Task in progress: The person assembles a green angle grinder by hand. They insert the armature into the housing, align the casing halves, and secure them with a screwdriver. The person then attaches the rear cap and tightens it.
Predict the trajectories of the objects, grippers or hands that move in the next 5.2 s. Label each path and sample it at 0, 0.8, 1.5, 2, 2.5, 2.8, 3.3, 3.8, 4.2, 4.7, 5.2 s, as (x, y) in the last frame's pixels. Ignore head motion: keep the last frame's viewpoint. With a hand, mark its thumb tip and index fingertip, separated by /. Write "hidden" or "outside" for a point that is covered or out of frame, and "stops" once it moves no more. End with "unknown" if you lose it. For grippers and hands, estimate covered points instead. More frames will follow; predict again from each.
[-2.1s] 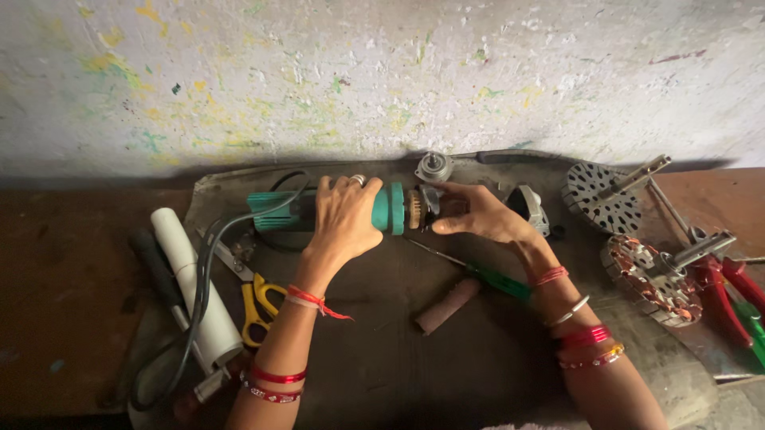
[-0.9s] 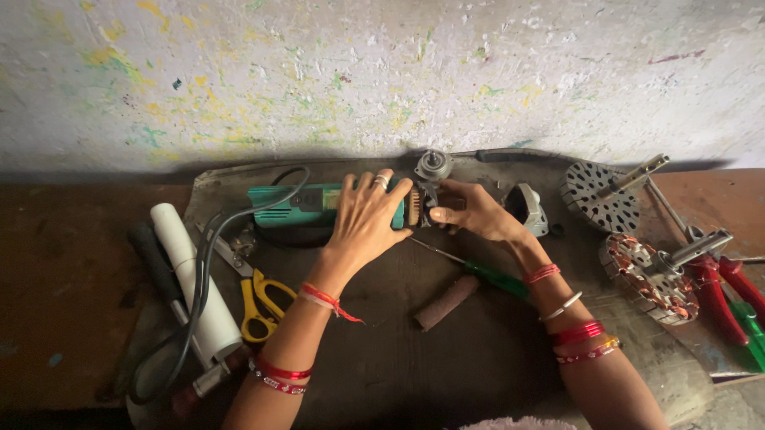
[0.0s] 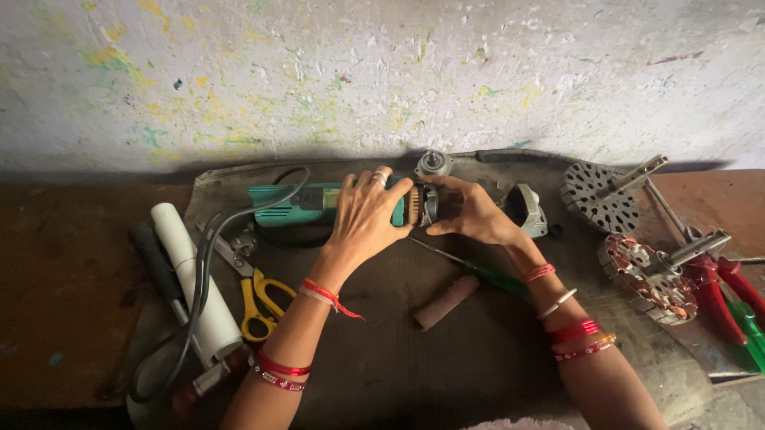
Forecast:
right hand: (427, 234)/(419, 178) (427, 238)/(421, 181) (434, 220)/(427, 183) (433, 228)/(428, 179) (432, 235)/(426, 180) (430, 236)/(426, 188) (427, 230)/(424, 181) (433, 234)/(427, 181) (428, 234)/(429, 178) (429, 219)/(427, 173) (431, 234)/(431, 181)

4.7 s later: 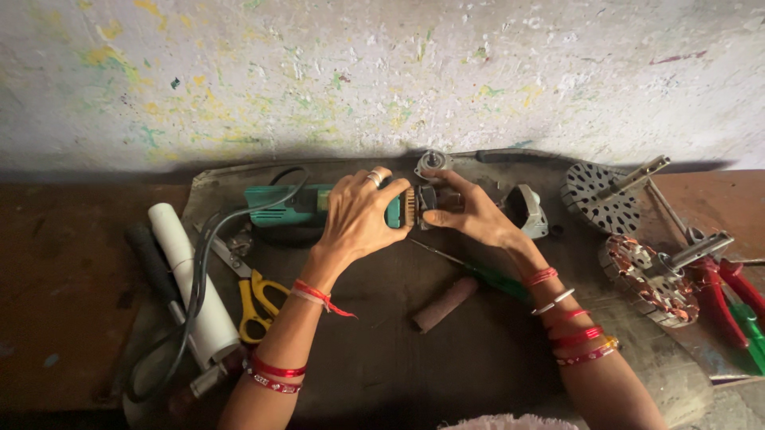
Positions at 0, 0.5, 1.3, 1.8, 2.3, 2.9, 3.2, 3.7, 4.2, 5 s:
black plastic baffle ring: (427, 203) (428, 205) (427, 206) (425, 208) (425, 207) (424, 207) (423, 208) (426, 209) (412, 211) (418, 201)
left hand: (405, 221)/(404, 185) (405, 219)/(405, 182) (403, 223)/(404, 185) (403, 226)/(405, 186) (403, 224)/(405, 187) (402, 227)/(403, 187) (401, 228)/(402, 187) (390, 248)/(391, 167) (389, 234)/(384, 182) (395, 227)/(387, 175)
right hand: (427, 220)/(424, 174) (428, 235)/(429, 183) (425, 234)/(424, 186) (424, 237)/(424, 188) (425, 209)/(424, 185) (431, 230)/(428, 179) (426, 219)/(421, 186) (431, 214)/(425, 185) (420, 231)/(411, 188) (421, 226)/(415, 175)

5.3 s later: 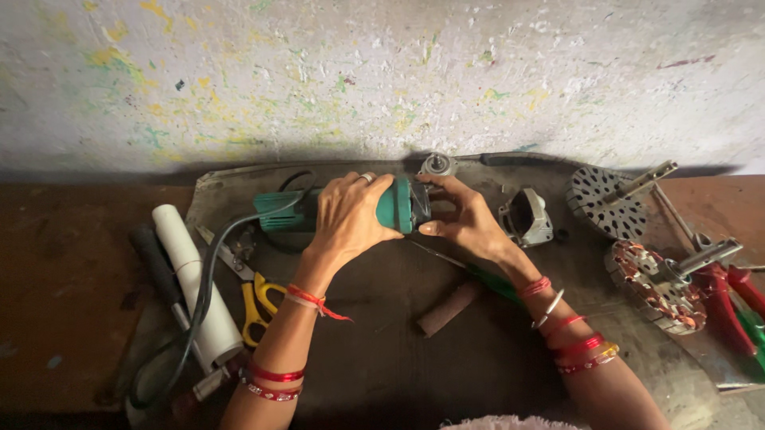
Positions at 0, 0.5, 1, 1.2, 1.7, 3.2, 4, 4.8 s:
black plastic baffle ring: (421, 204) (421, 206) (419, 197) (421, 204) (421, 200) (452, 201) (443, 206) (450, 204)
right hand: (421, 232)/(417, 178) (419, 236)/(416, 181) (424, 214)/(425, 170) (419, 219)/(423, 190) (420, 239)/(422, 171) (456, 232)/(445, 176) (428, 225)/(432, 190) (439, 222)/(443, 189)

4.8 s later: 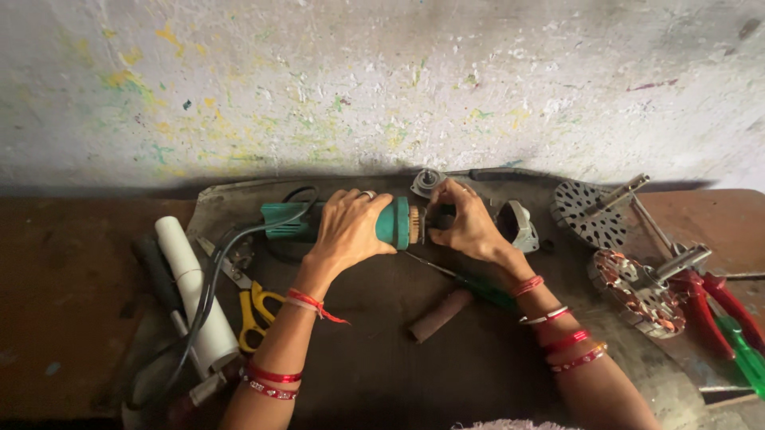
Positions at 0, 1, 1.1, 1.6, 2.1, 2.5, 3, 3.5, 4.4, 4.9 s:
black plastic baffle ring: (441, 215) (459, 201) (460, 202) (435, 220) (432, 220) (444, 218) (434, 227) (455, 201) (427, 224) (426, 226)
left hand: (391, 247)/(387, 196) (402, 250)/(405, 201) (402, 250)/(406, 199) (403, 247)/(407, 201) (401, 246)/(404, 205) (403, 243)/(406, 207) (402, 248)/(405, 204) stops
right hand: (431, 232)/(434, 200) (457, 223)/(454, 176) (453, 226)/(449, 178) (436, 247)/(429, 196) (433, 250)/(423, 198) (436, 245)/(429, 209) (430, 255)/(422, 210) (443, 220)/(446, 178) (433, 247)/(419, 204) (428, 252)/(418, 203)

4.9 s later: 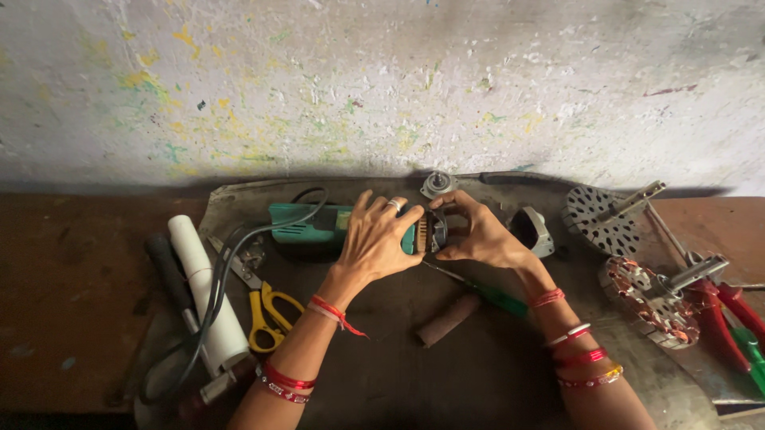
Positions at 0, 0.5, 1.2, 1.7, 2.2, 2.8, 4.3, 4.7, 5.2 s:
green angle grinder housing: (342, 226) (342, 226) (343, 224) (345, 225) (336, 220) (292, 209) (343, 218) stops
black plastic baffle ring: (438, 231) (445, 224) (448, 221) (453, 226) (455, 223) (457, 224) (424, 211) (426, 212) (424, 221)
grinder armature with tan fan: (422, 233) (421, 235) (423, 233) (425, 232) (425, 224) (421, 230) (444, 230) stops
left hand: (418, 253)/(418, 208) (416, 251)/(418, 209) (417, 266)/(418, 195) (417, 261)/(409, 194) (407, 256)/(403, 188) (366, 232)/(359, 169) (398, 240)/(397, 181) (399, 238)/(398, 180) (398, 247)/(398, 183)
right hand: (439, 258)/(429, 207) (449, 249)/(440, 203) (450, 248)/(442, 201) (439, 252)/(434, 184) (437, 243)/(436, 190) (448, 252)/(441, 202) (417, 239)/(423, 184) (419, 245)/(425, 190) (422, 251)/(422, 199)

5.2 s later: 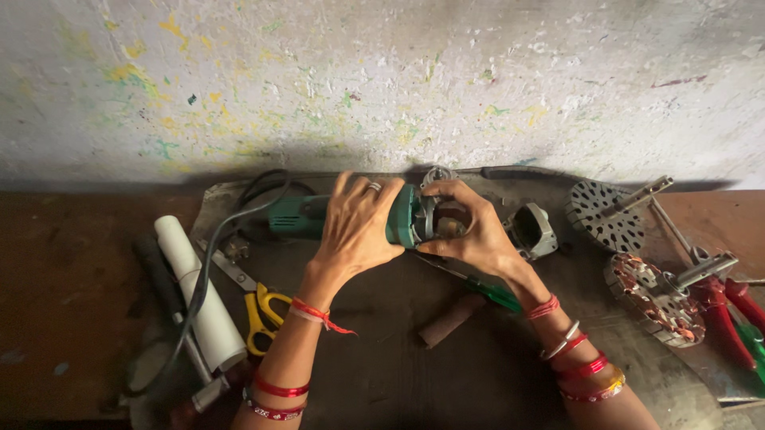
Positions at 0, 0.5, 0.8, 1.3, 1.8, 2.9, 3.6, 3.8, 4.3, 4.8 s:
black plastic baffle ring: (424, 219) (423, 222) (423, 214) (422, 202) (422, 210) (419, 213) (422, 210) (427, 208) (455, 187) (480, 200)
left hand: (398, 245)/(397, 179) (402, 242)/(401, 183) (403, 235)/(399, 176) (404, 223)/(393, 171) (403, 223)/(395, 179) (399, 227)/(394, 185) (388, 222)/(396, 182) (393, 219)/(396, 180) (397, 217)/(392, 179) (382, 223)/(384, 172)
right hand: (422, 251)/(423, 196) (421, 255)/(418, 199) (420, 255)/(422, 184) (417, 238)/(428, 183) (414, 241)/(428, 186) (398, 250)/(422, 183) (413, 237)/(424, 183) (416, 235)/(425, 182) (444, 213)/(456, 169) (465, 208)/(491, 178)

